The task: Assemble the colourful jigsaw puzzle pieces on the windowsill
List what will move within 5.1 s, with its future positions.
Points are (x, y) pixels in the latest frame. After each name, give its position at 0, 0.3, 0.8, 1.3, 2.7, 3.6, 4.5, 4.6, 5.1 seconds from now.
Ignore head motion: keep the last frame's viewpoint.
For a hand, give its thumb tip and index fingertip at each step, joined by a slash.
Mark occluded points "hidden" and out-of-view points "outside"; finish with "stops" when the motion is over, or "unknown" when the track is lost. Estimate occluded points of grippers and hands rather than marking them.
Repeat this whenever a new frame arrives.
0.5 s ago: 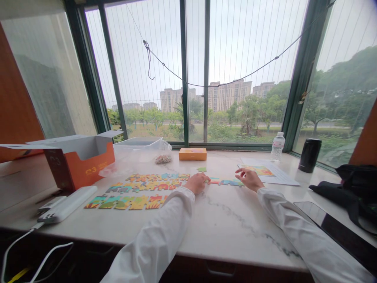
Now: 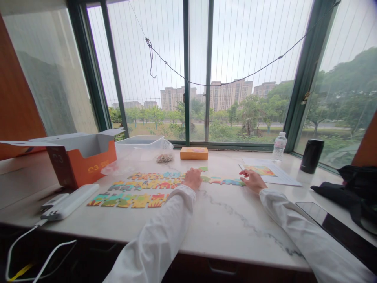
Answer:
green corner puzzle piece: (203, 168) (203, 168) (203, 168) (203, 168) (253, 180) (246, 180) (244, 182) (244, 182) (242, 179)
left hand: (199, 176)/(202, 172) (198, 177)/(201, 174) (197, 177)/(200, 173) (204, 177)/(204, 175) (210, 178)/(211, 180) (209, 179)/(211, 179) (191, 174)/(194, 172) (190, 175)/(194, 172) (195, 179)/(199, 176)
right hand: (241, 178)/(239, 175) (241, 180)/(236, 176) (236, 176)/(233, 175) (210, 167)/(208, 167) (247, 174)/(250, 176) (247, 179)/(248, 177) (246, 182)/(245, 176) (245, 184)/(243, 177) (242, 181)/(239, 177)

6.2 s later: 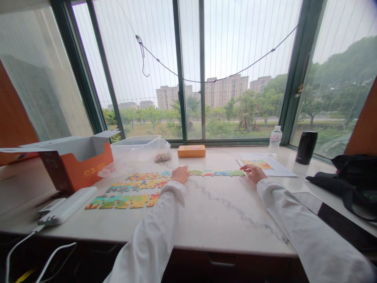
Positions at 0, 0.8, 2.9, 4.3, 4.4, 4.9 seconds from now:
green and orange puzzle piece: hidden hidden (177, 178) (198, 170) (212, 171) (239, 177)
left hand: (188, 173)/(188, 170) (185, 174)/(188, 171) (181, 178)/(176, 173) (199, 169)/(202, 169) (211, 170)/(213, 171) (237, 181)/(238, 179)
right hand: (248, 174)/(240, 171) (245, 175)/(239, 173) (221, 174)/(217, 175) (243, 170)/(245, 170) (244, 170)/(246, 170) (242, 176)/(243, 175)

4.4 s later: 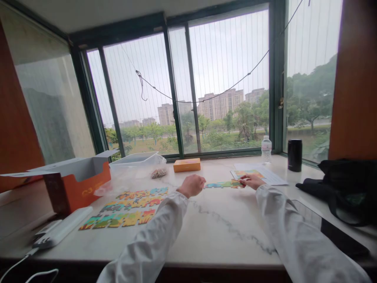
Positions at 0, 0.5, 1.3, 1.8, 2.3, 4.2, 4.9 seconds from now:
green and orange puzzle piece: (204, 184) (232, 189) stops
left hand: (202, 183)/(205, 184) (229, 193)/(230, 191) (233, 194)/(229, 193) (234, 195)/(229, 194) (233, 194)/(229, 192) (233, 192)/(232, 192) (230, 191)/(229, 192)

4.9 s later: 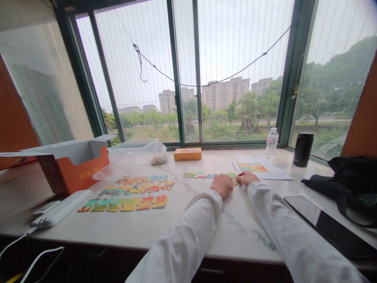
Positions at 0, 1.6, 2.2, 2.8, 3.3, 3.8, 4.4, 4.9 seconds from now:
yellow multicoloured puzzle piece: (168, 186) (168, 186) (168, 186) (167, 183) (200, 179) (236, 189) stops
left hand: (231, 182)/(230, 184) (163, 183)/(165, 175) unknown
right hand: (237, 178)/(238, 178) (222, 179)/(224, 180) (171, 184)/(175, 182) (170, 191)/(175, 181) (200, 179)/(204, 175) (236, 188)/(239, 187) (235, 190)/(239, 188) (236, 187)/(239, 186)

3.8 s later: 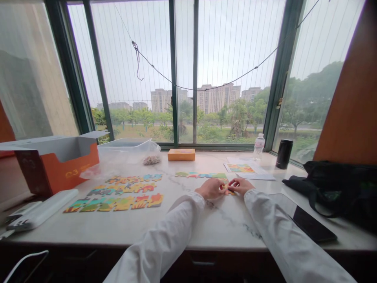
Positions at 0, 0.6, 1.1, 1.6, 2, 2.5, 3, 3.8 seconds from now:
left hand: (228, 192)/(225, 192) (228, 195)/(223, 188) (229, 193)/(223, 185) (229, 192)/(226, 187) (228, 192)/(225, 190) (228, 192)/(224, 182) (222, 191)/(218, 181) (154, 212)/(159, 195)
right hand: (228, 187)/(230, 186) (227, 189)/(230, 187) (227, 186)/(230, 185) (228, 184)/(229, 183) (227, 182)/(229, 182) (228, 183)/(225, 181) (230, 177)/(228, 178) (158, 209)/(163, 198)

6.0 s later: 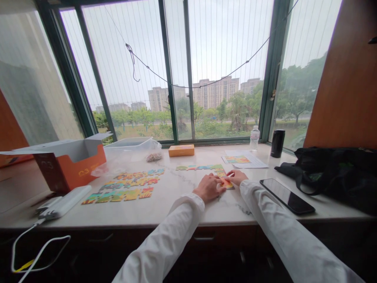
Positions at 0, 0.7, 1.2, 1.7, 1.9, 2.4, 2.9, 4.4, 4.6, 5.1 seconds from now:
yellow puzzle piece with red pattern: (146, 193) (146, 193) (146, 193) (146, 193) (146, 193) (146, 193) (145, 197) (220, 185) stops
left hand: (226, 190)/(225, 186) (225, 189)/(222, 188) (225, 188)/(223, 186) (225, 188)/(225, 185) (225, 189)/(224, 181) (177, 193)/(179, 188) (139, 203)/(143, 192) (217, 191)/(218, 184) (218, 190)/(219, 184) (218, 190)/(219, 188)
right hand: (226, 179)/(227, 177) (226, 180)/(225, 178) (229, 181)/(227, 180) (229, 181)/(227, 180) (230, 181)/(227, 180) (204, 191)/(201, 189) (152, 202)/(154, 196) (224, 183)/(225, 179) stops

